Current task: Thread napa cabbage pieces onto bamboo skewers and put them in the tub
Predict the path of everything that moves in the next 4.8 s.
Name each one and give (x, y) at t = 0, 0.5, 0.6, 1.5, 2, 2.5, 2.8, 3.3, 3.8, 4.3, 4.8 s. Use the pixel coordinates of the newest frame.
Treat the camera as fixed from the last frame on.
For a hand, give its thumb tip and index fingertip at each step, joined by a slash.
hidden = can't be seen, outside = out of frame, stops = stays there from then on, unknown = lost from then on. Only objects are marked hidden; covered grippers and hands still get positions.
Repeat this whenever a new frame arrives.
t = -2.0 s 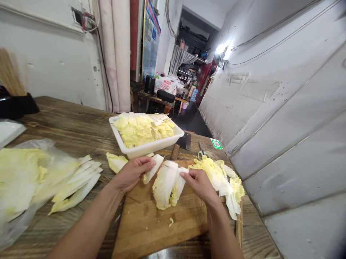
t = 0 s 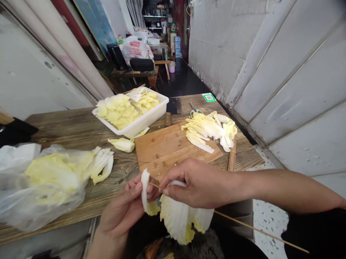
bamboo skewer with cabbage leaves: (184, 214) (184, 210) (185, 209) (177, 220) (169, 218) (172, 197) (170, 178) (171, 166) (172, 163) (178, 156) (183, 156)
narrow white cabbage piece: (147, 193) (149, 186) (150, 185) (154, 193) (159, 190) (153, 174) (150, 170) (150, 165) (159, 156) (170, 147) (174, 148)
left hand: (146, 183)/(147, 186) (149, 179)/(152, 184) (150, 179)/(154, 181) (154, 190)/(164, 199) (162, 187)/(171, 196) (158, 169)/(170, 167) (154, 162)/(164, 160) (154, 161)/(159, 162) (159, 151)/(164, 148) (120, 153)/(127, 148) (110, 143)/(115, 139)
right hand: (168, 190)/(155, 199) (169, 186)/(160, 198) (169, 185)/(161, 196) (171, 200)/(171, 205) (160, 200)/(174, 199) (167, 183)/(170, 164) (187, 174)/(202, 179) (189, 164)/(201, 172) (184, 156)/(199, 167) (193, 149)/(204, 161) (198, 153)/(205, 164)

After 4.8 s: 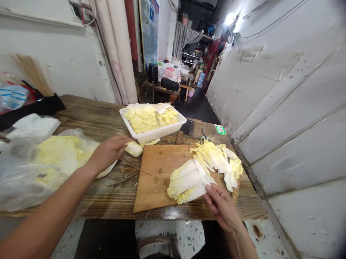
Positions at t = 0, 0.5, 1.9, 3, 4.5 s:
bamboo skewer with cabbage leaves: (190, 181) (192, 183) (191, 180) (182, 186) (181, 171)
narrow white cabbage piece: (183, 170) (186, 172) (187, 168) (178, 175) hidden
yellow cabbage leaf with white stem: hidden hidden (131, 155) (149, 167) (144, 156)
left hand: (126, 143)/(130, 141) (120, 157)/(120, 157) (141, 148)/(137, 140) (164, 159)/(159, 150) (162, 197)/(166, 188)
right hand: (207, 184)/(209, 197) (209, 188)/(210, 200) (210, 184)/(209, 195) (199, 189)/(199, 204) (182, 207)/(179, 188)

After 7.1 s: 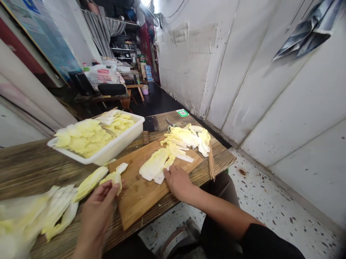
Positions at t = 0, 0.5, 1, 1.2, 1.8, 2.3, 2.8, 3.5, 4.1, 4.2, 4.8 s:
bamboo skewer with cabbage leaves: (157, 165) (155, 163) (156, 158) (147, 187) (145, 194) (146, 195) (147, 196) (148, 193) (147, 194) (147, 196) (143, 196)
small cabbage sliver: (117, 183) (119, 182) (119, 182) (121, 181) (120, 185) (118, 186) (118, 186) (123, 184) (125, 183) (129, 184) (127, 188)
left hand: (121, 182)/(116, 181) (123, 182)/(119, 179) (121, 180)/(121, 177) (123, 178)/(123, 176) (122, 180)/(120, 178) (124, 179)/(124, 179) (125, 179)/(124, 181) (127, 178)/(131, 181) (132, 178)/(133, 179) (136, 178)/(135, 179) (131, 183)/(126, 179)
right hand: (168, 178)/(164, 170) (165, 178)/(160, 170) (166, 166)/(164, 167) (162, 175)/(166, 182) (160, 180)/(169, 185) (161, 180)/(170, 186) (161, 180)/(170, 186) (162, 177)/(171, 184) (163, 178)/(172, 185) (162, 178)/(171, 185) (159, 179)/(169, 184)

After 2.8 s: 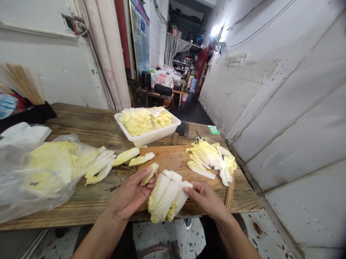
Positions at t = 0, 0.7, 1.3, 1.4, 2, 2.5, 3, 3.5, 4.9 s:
bamboo skewer with cabbage leaves: (168, 196) (169, 194) (170, 195) (169, 197) (166, 194) (169, 175) (164, 208) (155, 174) (148, 112)
small cabbage sliver: (150, 173) (155, 174) (157, 174) (159, 176) (155, 179) hidden hidden hidden hidden
left hand: (156, 170)/(154, 171) (160, 170)/(158, 174) (163, 173)/(161, 173) (165, 174)/(162, 174) (159, 176)/(155, 170) (151, 165)/(159, 162) (156, 209)/(157, 197) (150, 186)/(149, 174) (142, 97)/(139, 93)
right hand: (183, 188)/(185, 197) (184, 185)/(186, 196) (185, 187)/(187, 197) (184, 186)/(186, 197) (182, 186)/(185, 196) (190, 171)/(197, 179) (181, 235)/(180, 217) (172, 185)/(169, 175) (163, 117)/(161, 115)

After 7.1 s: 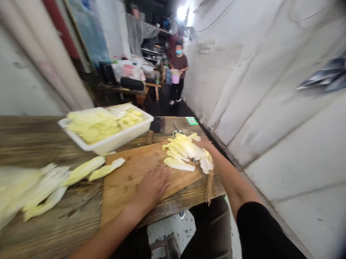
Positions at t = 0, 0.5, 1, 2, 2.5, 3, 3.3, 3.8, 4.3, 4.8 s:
bunch of cabbage leaves: hidden (184, 150) (182, 148) (150, 160) (126, 170) stops
broad cabbage leaf: hidden hidden hidden (179, 157) (179, 157) (179, 157) (179, 157) (174, 156) (178, 155) (159, 139)
short pale cabbage piece: hidden hidden hidden (177, 136) (175, 137) (173, 135) (172, 133) (181, 155) (181, 152) (168, 137)
left hand: (169, 183)/(171, 173) (111, 173)/(113, 167) (176, 163)/(181, 154) unknown

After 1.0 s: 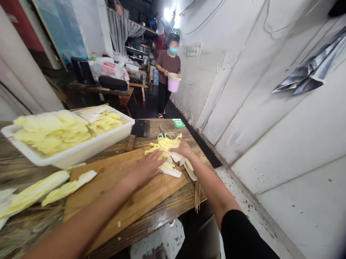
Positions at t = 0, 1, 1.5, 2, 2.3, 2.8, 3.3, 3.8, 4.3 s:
bunch of cabbage leaves: (169, 153) (130, 169) (97, 184) stops
broad cabbage leaf: hidden (165, 162) (165, 162) (165, 162) (165, 162) (160, 162) (164, 160) (140, 145) (109, 157)
short pale cabbage piece: hidden (164, 139) (162, 140) (160, 138) (158, 137) (168, 160) (168, 156) (152, 141) hidden

